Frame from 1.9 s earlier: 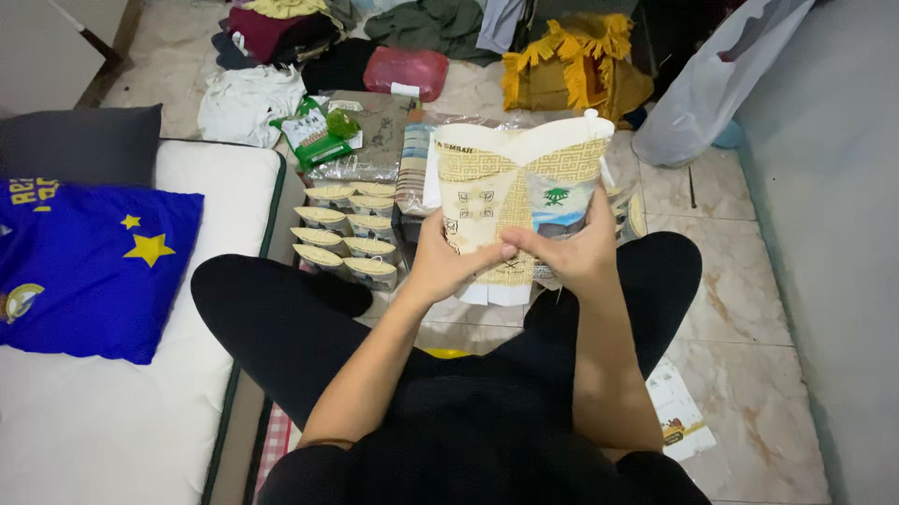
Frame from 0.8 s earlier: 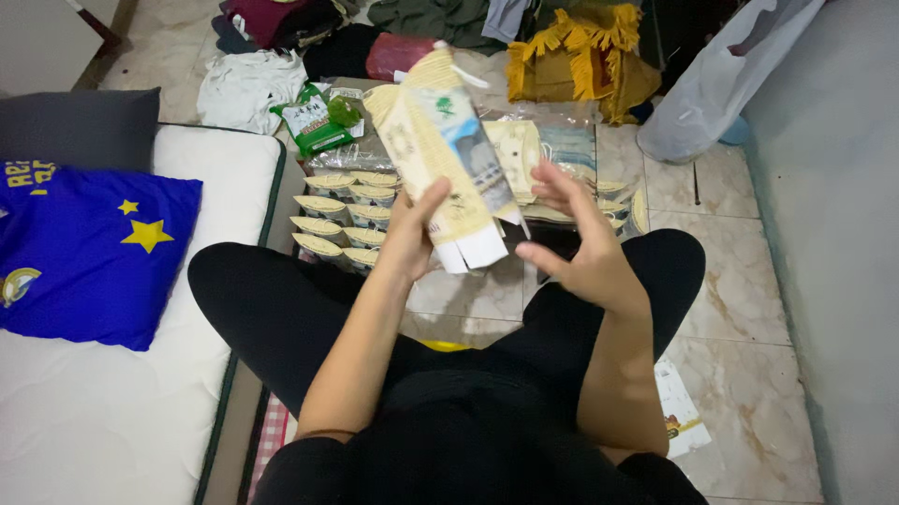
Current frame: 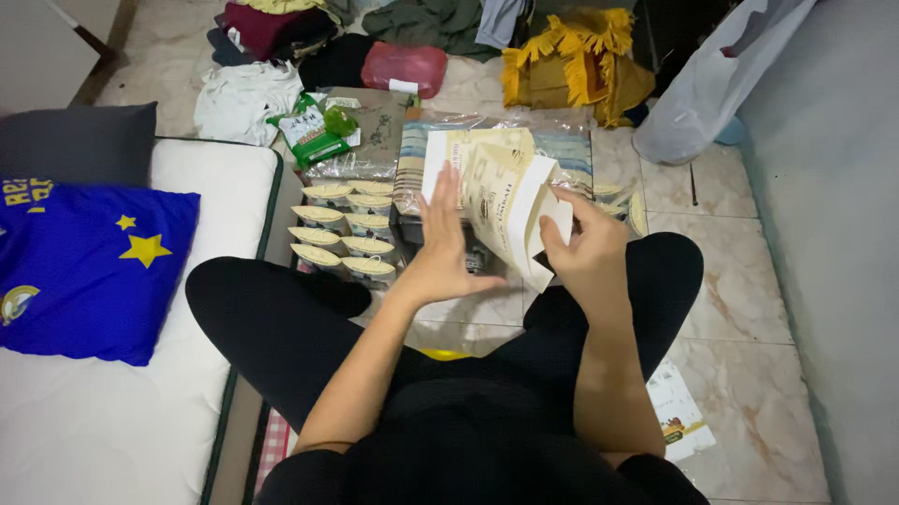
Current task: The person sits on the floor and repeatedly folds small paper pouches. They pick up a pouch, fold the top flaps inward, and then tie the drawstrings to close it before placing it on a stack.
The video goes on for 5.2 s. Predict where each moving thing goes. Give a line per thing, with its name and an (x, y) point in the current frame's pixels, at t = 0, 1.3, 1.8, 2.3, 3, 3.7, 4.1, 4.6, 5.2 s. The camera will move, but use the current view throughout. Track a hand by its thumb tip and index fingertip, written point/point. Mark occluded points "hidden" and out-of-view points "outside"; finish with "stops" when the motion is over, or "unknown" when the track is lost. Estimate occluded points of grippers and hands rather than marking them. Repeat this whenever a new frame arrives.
cream printed paper gift pouch: (517, 210) (466, 217) (473, 218) (462, 194) (524, 195) (486, 211) (466, 191) (471, 192) (484, 215)
left hand: (505, 283)/(451, 174) (487, 251)/(452, 177) (486, 249)/(455, 178) (480, 234)/(424, 170) (485, 248)/(472, 205) (490, 275)/(444, 176) (485, 247)/(422, 172) (478, 245)/(424, 172) (479, 260)/(436, 178)
right hand: (544, 218)/(554, 189) (477, 235)/(480, 204) (480, 234)/(482, 221) (479, 234)/(506, 183) (478, 243)/(590, 159) (492, 255)/(585, 179) (471, 251)/(483, 219) (468, 247)/(472, 220) (463, 250)/(485, 206)

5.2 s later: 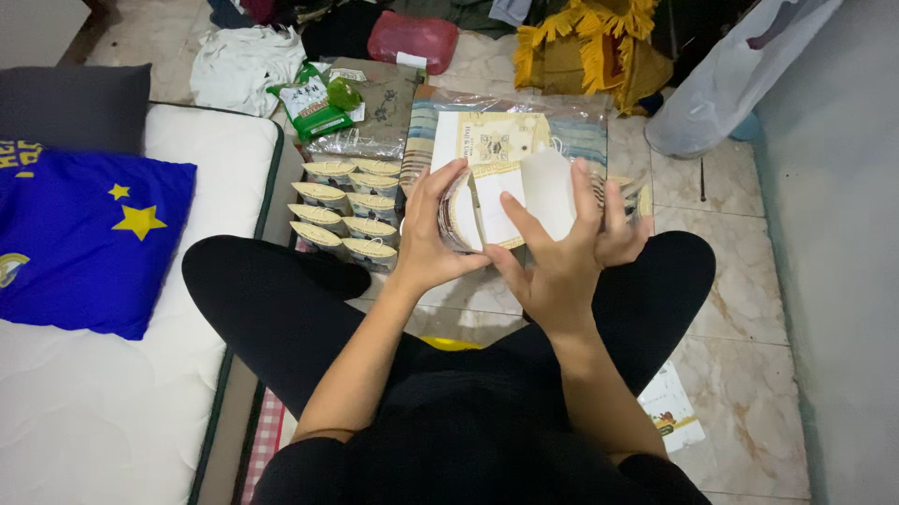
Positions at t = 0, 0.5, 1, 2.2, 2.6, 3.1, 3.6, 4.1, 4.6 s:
cream printed paper gift pouch: (506, 206) (497, 234) (509, 210) (497, 217) (503, 218) (500, 218) (492, 190) (470, 186) (524, 213)
left hand: (496, 252)/(458, 164) (468, 290)/(463, 183) (487, 245)/(484, 188) (484, 226)/(435, 171) (490, 235)/(485, 212) (494, 234)/(483, 217) (493, 241)/(455, 163) (501, 238)/(466, 185) (506, 260)/(459, 175)
right hand: (484, 242)/(509, 197) (556, 236)/(568, 175) (527, 234)/(547, 204) (507, 240)/(527, 194) (517, 237)/(539, 201) (517, 239)/(529, 213) (520, 228)/(595, 163) (481, 233)/(544, 168) (579, 195)/(560, 181)

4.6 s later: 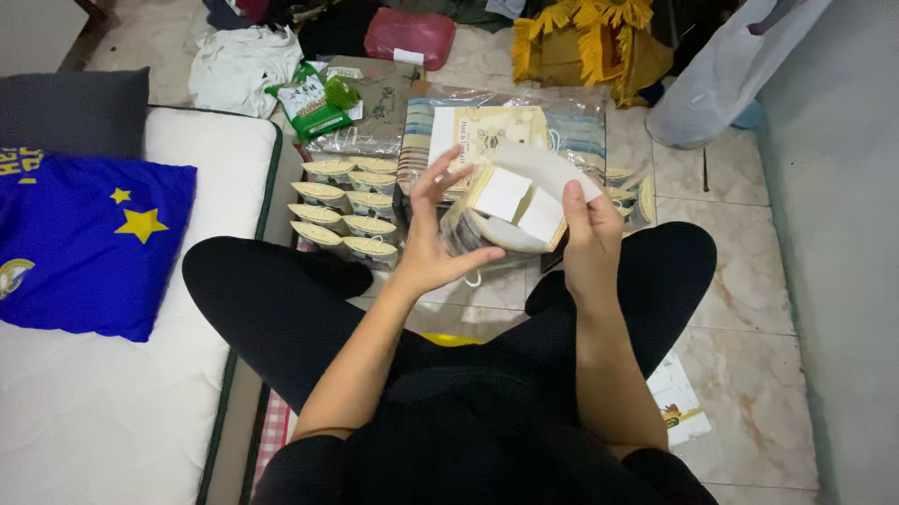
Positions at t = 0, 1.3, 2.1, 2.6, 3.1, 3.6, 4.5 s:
cream printed paper gift pouch: (520, 206) (495, 207) (502, 209) (489, 203) (489, 206) (502, 192) (495, 214)
left hand: (502, 253)/(452, 169) (474, 215)/(438, 168) (502, 255)/(478, 171) (489, 242)/(467, 176) (489, 240)/(463, 226) (511, 261)/(488, 179) (506, 249)/(480, 182)
right hand: (574, 187)/(555, 173) (516, 217)/(540, 166) (523, 218)/(568, 156) (499, 234)/(523, 211) (507, 225)/(532, 202) (533, 195)/(549, 157) (487, 228)/(523, 164)

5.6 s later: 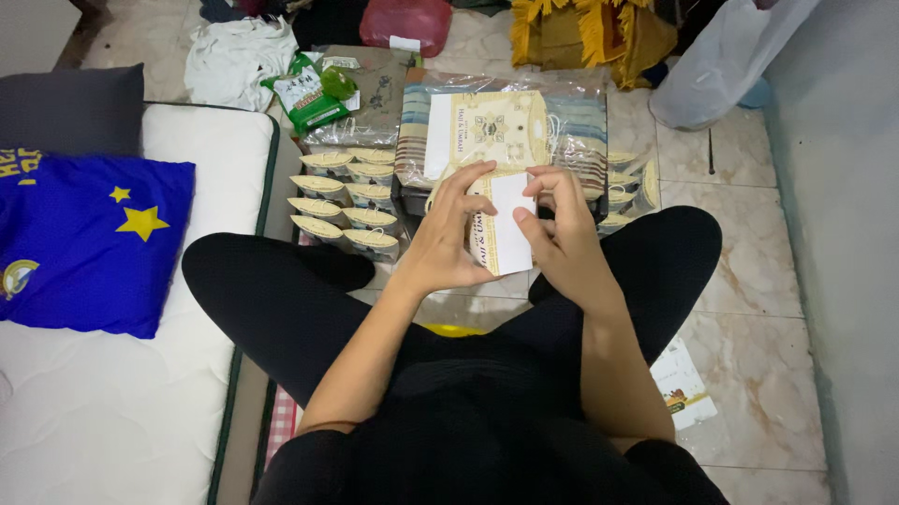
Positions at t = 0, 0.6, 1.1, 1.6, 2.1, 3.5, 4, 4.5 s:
cream printed paper gift pouch: (500, 222) (497, 223) (495, 219) (490, 213) (486, 207) (488, 215) stops
left hand: (513, 264)/(489, 207) (506, 268)/(485, 207) (509, 263)/(482, 202) (504, 264)/(471, 192) (513, 252)/(480, 181) (492, 238)/(461, 156) (511, 257)/(474, 165) (514, 254)/(465, 159)
right hand: (516, 212)/(527, 193) (513, 210)/(526, 190) (517, 203)/(509, 188) (515, 199)/(505, 160) (496, 201)/(500, 158) (509, 184)/(514, 182) (516, 182)/(520, 190) (511, 189)/(516, 188)

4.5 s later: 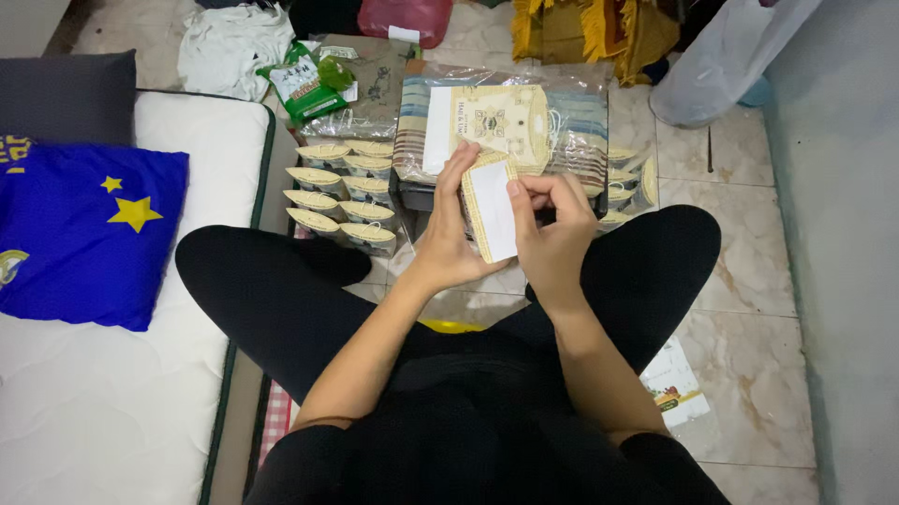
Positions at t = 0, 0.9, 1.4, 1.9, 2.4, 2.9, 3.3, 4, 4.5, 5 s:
cream printed paper gift pouch: (493, 209) (457, 183) (456, 185) (459, 184) (465, 189) (457, 182) (452, 181) (447, 182) (460, 185) (458, 185)
left hand: (517, 250)/(468, 154) (496, 219)/(417, 133) (496, 223)/(413, 134) (498, 215)/(415, 136) (500, 227)/(427, 137) (498, 226)/(415, 132) (485, 251)/(399, 131) (480, 218)/(397, 129) (392, 175)/(393, 131) (364, 162)/(431, 148)
right hand: (515, 185)/(520, 184) (498, 203)/(506, 192) (502, 203)/(504, 199) (504, 204)/(509, 204) (505, 200)/(510, 202) (506, 193)/(503, 193) (502, 209)/(500, 199) (490, 223)/(492, 203) (494, 221)/(503, 185) (485, 231)/(495, 210)

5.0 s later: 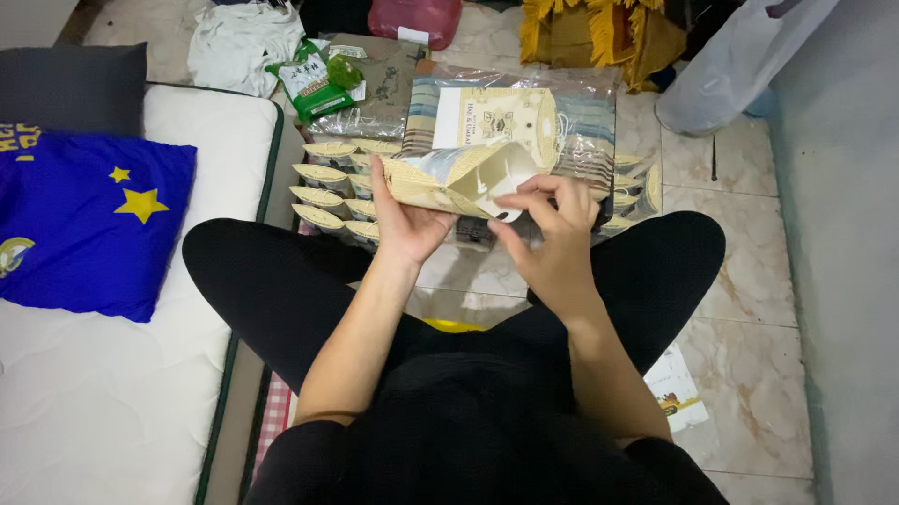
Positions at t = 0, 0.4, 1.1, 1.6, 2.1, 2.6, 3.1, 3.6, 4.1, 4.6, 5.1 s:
cream printed paper gift pouch: (464, 182) (515, 188) (510, 182) (506, 193) (508, 204) (521, 196) (514, 196) (488, 168) (523, 172) (523, 206) (518, 177)
left hand: (369, 158)/(436, 146) (455, 178)/(407, 132) (520, 234)/(466, 153) (476, 184)/(468, 157) (473, 193)/(477, 171) (513, 228)/(487, 160) (504, 223)/(498, 171) (495, 207)/(496, 177) (517, 243)/(490, 176) (516, 240)/(496, 171) (498, 217)/(474, 146)
right hand: (490, 229)/(501, 208) (519, 204)/(531, 193) (542, 200)/(581, 139) (547, 192)/(548, 165) (550, 192)/(553, 168) (561, 186)/(605, 151) (519, 204)/(538, 178) (532, 203)/(515, 192) (550, 191)/(555, 191) (579, 186)/(579, 164) (555, 188)/(561, 159)

